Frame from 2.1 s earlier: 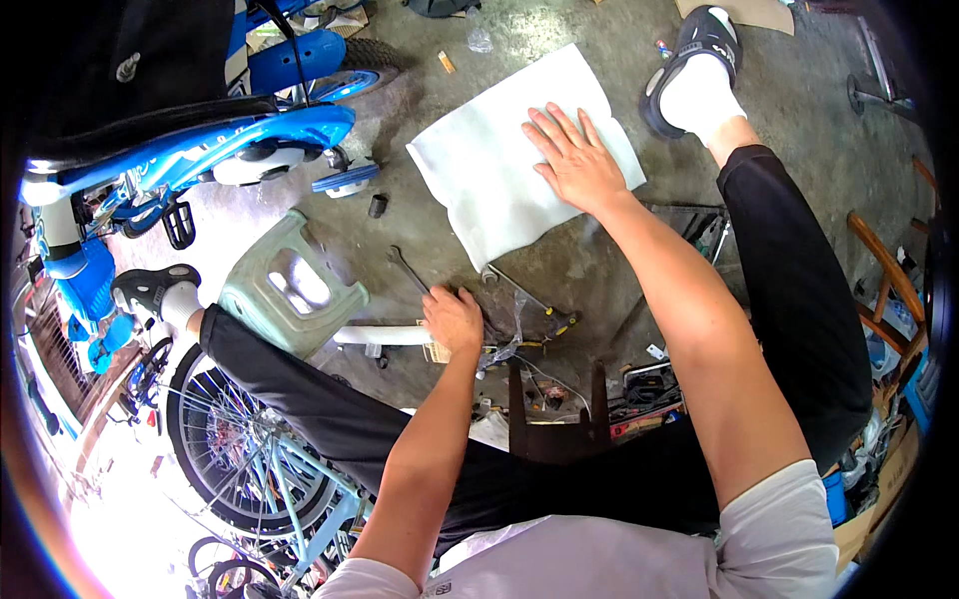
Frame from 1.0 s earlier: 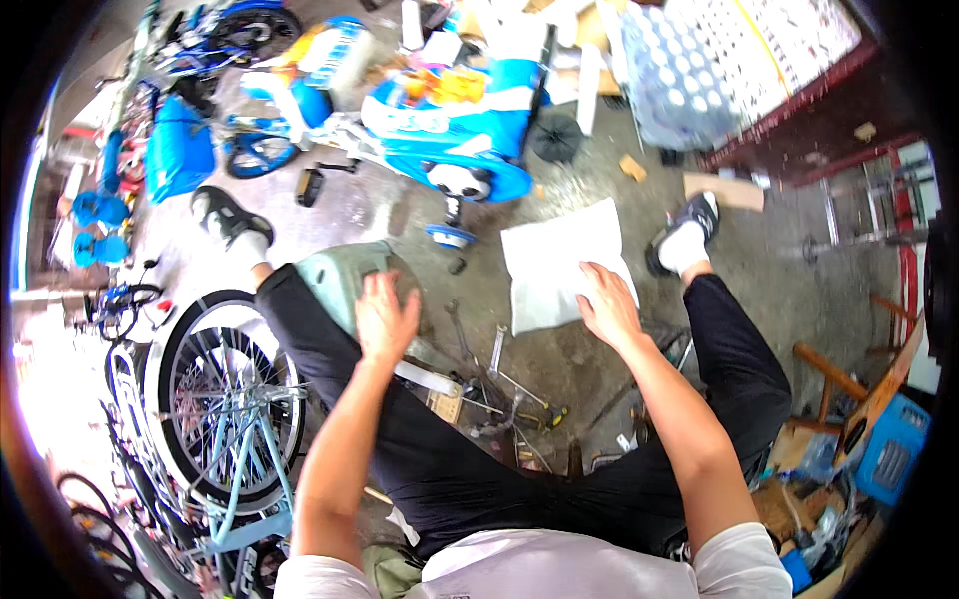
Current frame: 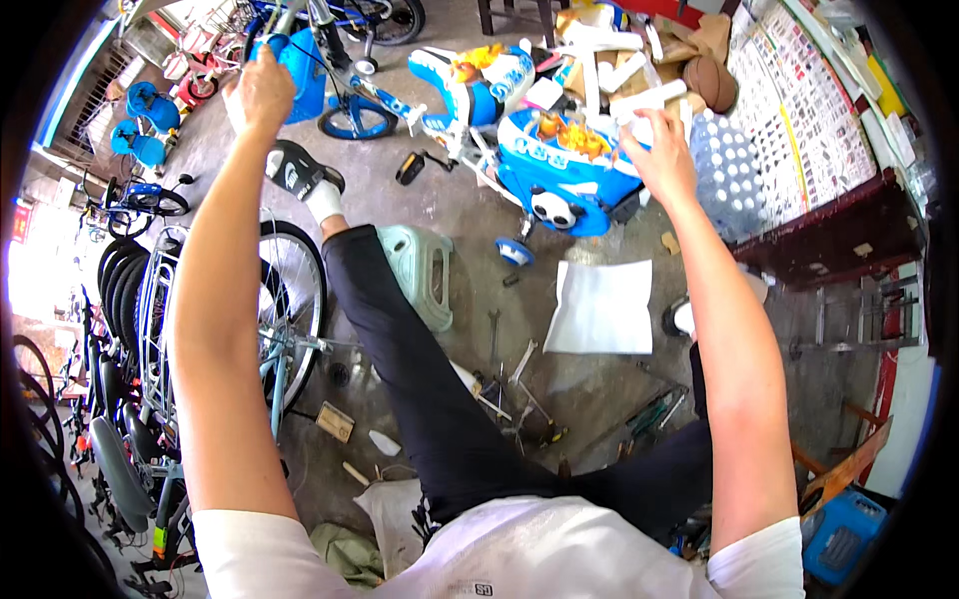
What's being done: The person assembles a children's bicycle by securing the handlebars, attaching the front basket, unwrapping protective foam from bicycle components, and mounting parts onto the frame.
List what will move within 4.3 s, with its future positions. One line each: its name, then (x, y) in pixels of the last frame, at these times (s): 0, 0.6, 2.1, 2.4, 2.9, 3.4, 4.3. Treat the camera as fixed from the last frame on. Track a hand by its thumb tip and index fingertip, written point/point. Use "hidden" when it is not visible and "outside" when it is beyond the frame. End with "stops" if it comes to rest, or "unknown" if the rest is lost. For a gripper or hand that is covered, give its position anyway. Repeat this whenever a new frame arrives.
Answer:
blue and white children's bicycle: (479, 132) (472, 138) (439, 156) (437, 156) (442, 152) (460, 121) (583, 180)
left hand: (274, 65)/(262, 54) (249, 54)/(243, 41) (196, 194)/(179, 175) (193, 194)/(176, 179) (189, 187)/(177, 172) (210, 177)/(200, 163) (326, 256)/(293, 247)
right hand: (622, 135)/(637, 110) (614, 124)/(636, 97) (627, 165)/(587, 185) (625, 167)/(574, 162) (605, 157)/(578, 151) (643, 101)/(620, 98) (731, 216)/(704, 211)

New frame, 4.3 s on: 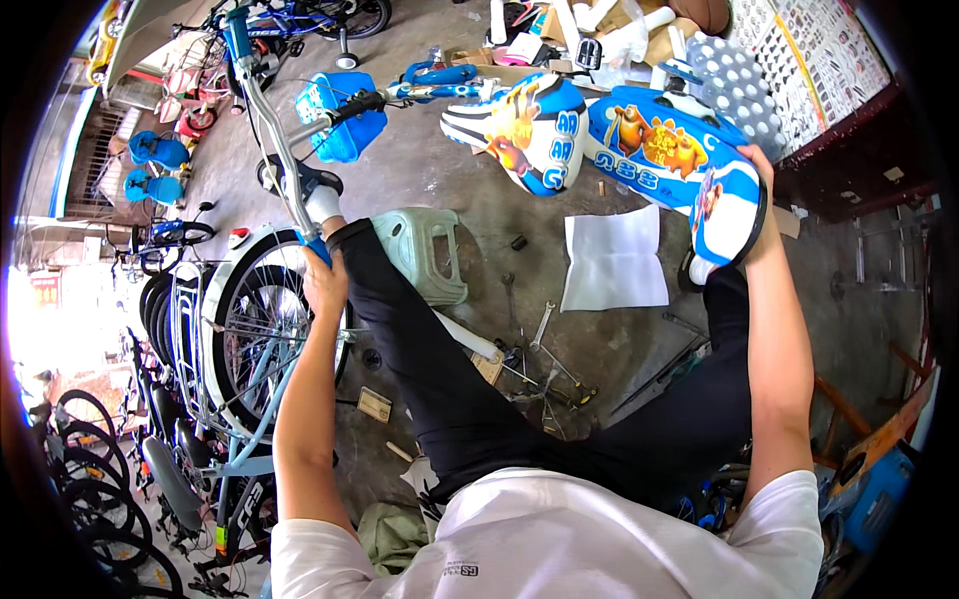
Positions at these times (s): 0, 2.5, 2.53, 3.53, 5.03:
blue and white children's bicycle: (577, 132) (533, 133) (529, 126) (582, 77) (563, 119)
left hand: (334, 253)/(303, 250) (448, 127)/(452, 129) (442, 122)/(446, 123) outside (502, 111)/(515, 83)
right hand: (740, 151)/(709, 148) (686, 238)/(670, 228) (688, 236)/(671, 225) (666, 259)/(666, 257) (715, 304)/(746, 199)

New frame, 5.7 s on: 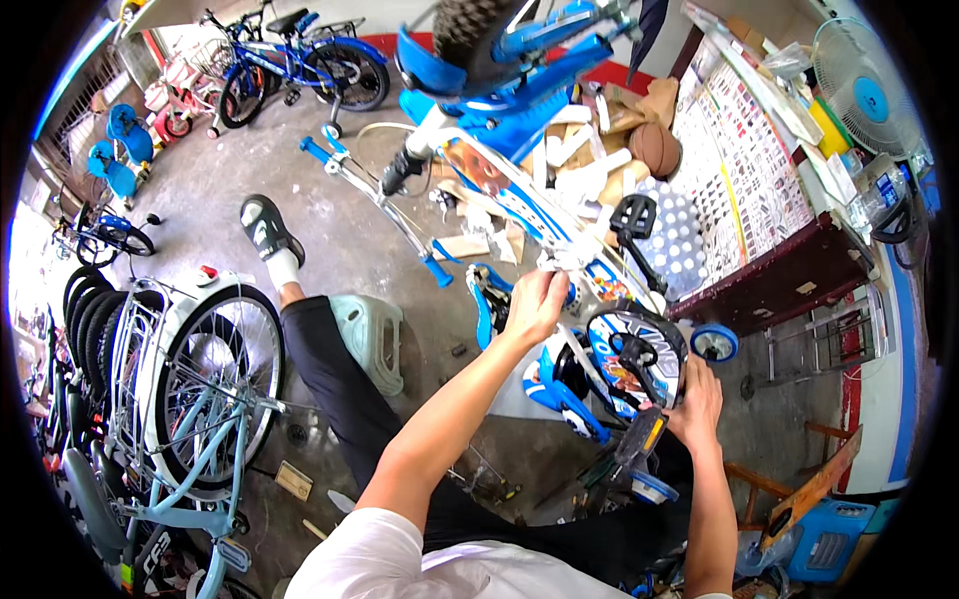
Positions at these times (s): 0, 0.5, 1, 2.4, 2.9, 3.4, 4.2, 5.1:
blue and white children's bicycle: (551, 270) (593, 285) (593, 269) (569, 278) (554, 274) (550, 284) (518, 261) (591, 255)
left hand: (561, 277)/(553, 287) outside outside outside (535, 55)/(487, 42) (519, 45)/(461, 48) (488, 47)/(455, 42) (582, 55)/(534, 34)
right hand: (651, 410)/(687, 347) (641, 417)/(676, 361) (629, 405)/(670, 349) (621, 401)/(664, 344) (624, 397)/(668, 341) (604, 422)/(638, 356) (623, 382)/(642, 313) (596, 430)/(637, 376)

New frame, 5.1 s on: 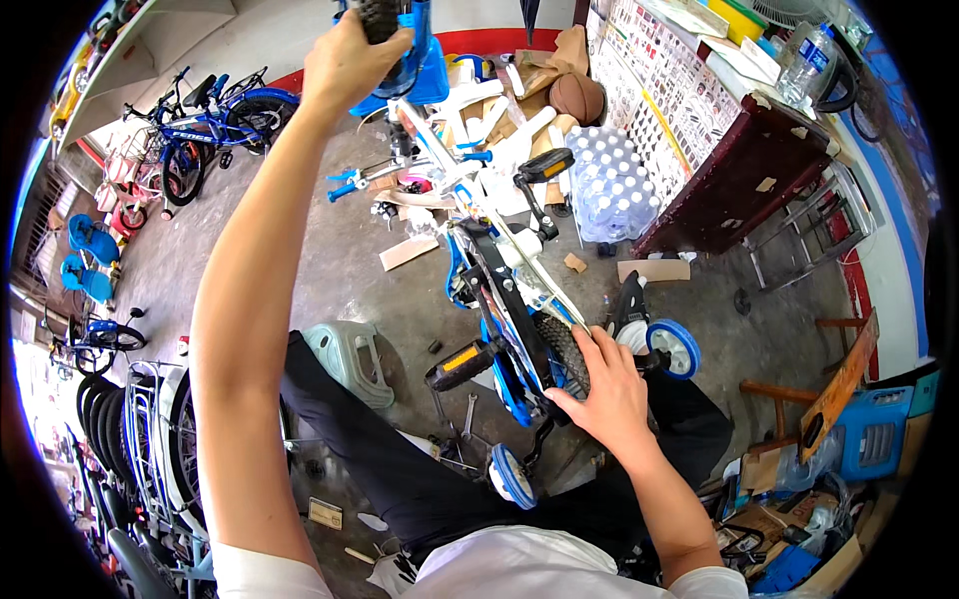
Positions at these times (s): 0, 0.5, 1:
blue and white children's bicycle: (477, 225) (509, 215) (498, 194)
left hand: (412, 34)/(369, 33) (494, 1)/(460, 1) (457, 16)/(441, 20)
right hand: (554, 396)/(580, 331) (558, 386)/(593, 326) (542, 340)/(579, 281)

